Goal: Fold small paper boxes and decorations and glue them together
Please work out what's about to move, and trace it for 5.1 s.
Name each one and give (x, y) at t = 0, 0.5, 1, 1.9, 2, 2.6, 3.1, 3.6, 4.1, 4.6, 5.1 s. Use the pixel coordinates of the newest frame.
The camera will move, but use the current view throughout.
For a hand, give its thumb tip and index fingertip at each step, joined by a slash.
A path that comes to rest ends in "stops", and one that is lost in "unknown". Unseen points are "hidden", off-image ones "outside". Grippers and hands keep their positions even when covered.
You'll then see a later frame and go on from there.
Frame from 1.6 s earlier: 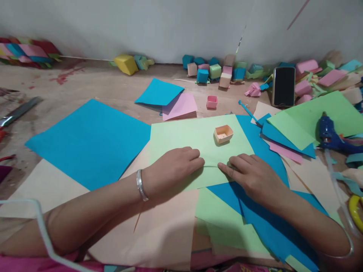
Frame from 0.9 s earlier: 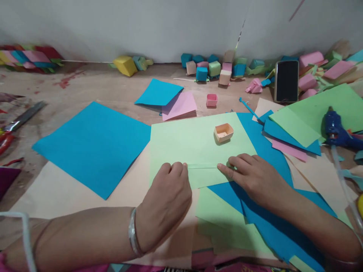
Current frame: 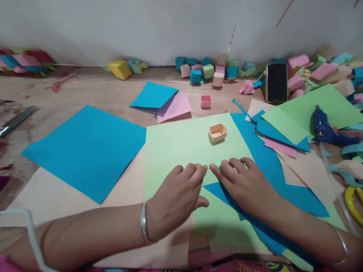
light green folded paper strip: (206, 165) (207, 164) (206, 162) (199, 154) (199, 155) (201, 147) (195, 138) (200, 115) (162, 114) (173, 117) (166, 121)
left hand: (207, 205)/(205, 170) (204, 202)/(200, 175) (206, 186)/(202, 172) (192, 158)/(196, 156) (193, 157)/(195, 156) (184, 158)/(176, 140) unknown
right hand: (226, 178)/(211, 166) (259, 171)/(255, 179) (239, 164)/(239, 168) (234, 163)/(230, 156) (235, 162)/(231, 167) (238, 156)/(236, 161) (234, 158)/(233, 162) (232, 151)/(230, 156) (200, 141)/(194, 141) (205, 145)/(195, 147) (199, 149)/(194, 154)

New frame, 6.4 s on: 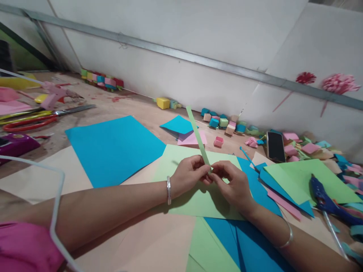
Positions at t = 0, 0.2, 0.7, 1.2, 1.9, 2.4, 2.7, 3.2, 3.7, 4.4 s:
light green folded paper strip: (199, 138) (199, 140) (197, 138) (203, 136) (202, 138) (214, 132) (213, 135) (216, 139) (215, 152) (211, 154)
left hand: (214, 168)/(212, 168) (213, 165)/(212, 169) (211, 163)/(207, 169) (214, 171)/(212, 170) (214, 174)/(211, 167) (216, 173)/(213, 173) (214, 171)/(213, 172) (211, 171)/(211, 174) (212, 170)/(211, 173) (216, 167)/(213, 177)
right hand: (212, 174)/(211, 170) (212, 176)/(209, 171) (215, 176)/(209, 176) (214, 176)/(213, 178) (214, 175)/(216, 173) (218, 172)/(220, 175) (216, 172)/(217, 170) (216, 172)/(213, 169) (218, 171)/(213, 169) (221, 170)/(215, 169)

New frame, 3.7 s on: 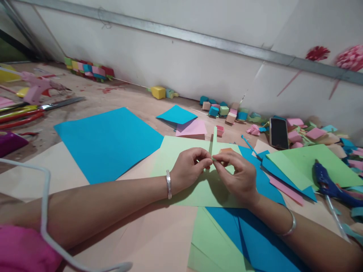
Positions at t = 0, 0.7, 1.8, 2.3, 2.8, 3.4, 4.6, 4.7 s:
light green folded paper strip: (214, 141) (210, 144) (203, 121) (222, 151) (249, 189) (213, 209) (231, 129) (218, 127)
left hand: (212, 160)/(211, 163) (215, 157)/(213, 168) (211, 165)/(213, 165) (213, 166)/(212, 165) (208, 170)/(212, 166) (215, 167)/(211, 163) (215, 163)/(210, 160) (215, 163)/(211, 160)
right hand: (217, 162)/(213, 160) (221, 160)/(215, 159) (213, 164)/(214, 163) (214, 167)/(217, 166) (214, 166)/(215, 165) (211, 166)/(213, 161) (213, 163)/(214, 164) (214, 162)/(216, 163)

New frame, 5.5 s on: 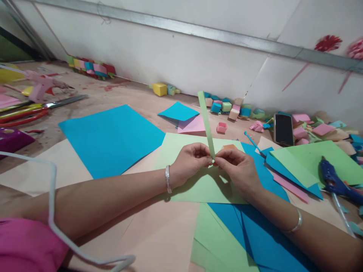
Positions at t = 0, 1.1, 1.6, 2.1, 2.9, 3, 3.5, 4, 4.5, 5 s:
light green folded paper strip: (207, 126) (241, 183) (220, 202) (217, 200) (230, 174) (234, 146) (226, 130) (223, 132) (221, 176) (223, 195)

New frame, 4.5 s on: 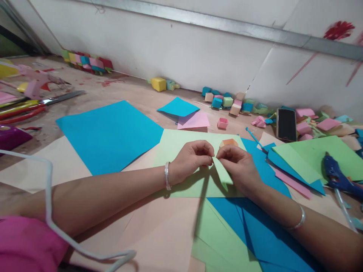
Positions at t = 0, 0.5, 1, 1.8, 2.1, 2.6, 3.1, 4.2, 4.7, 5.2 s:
light green folded paper strip: (222, 172) (224, 192) (206, 192) (208, 188) (227, 149) (222, 132) (221, 133) (213, 182) (215, 179) (226, 143)
left hand: (215, 163)/(215, 158) (215, 161)/(215, 159) (219, 165)/(216, 158) (217, 152)/(210, 149) (218, 153)/(210, 150) (219, 155)/(212, 151) (221, 158)/(215, 152) (220, 163)/(215, 157) (218, 154)/(210, 152) (218, 153)/(210, 151)

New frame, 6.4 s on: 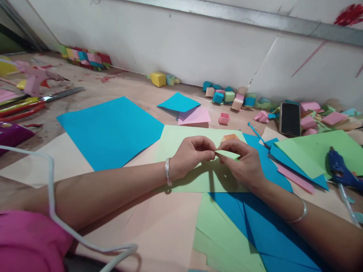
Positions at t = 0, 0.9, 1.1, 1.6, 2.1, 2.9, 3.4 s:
light green folded paper strip: (226, 154) (213, 170) (216, 171) (215, 176) (211, 161) (221, 137) (220, 143)

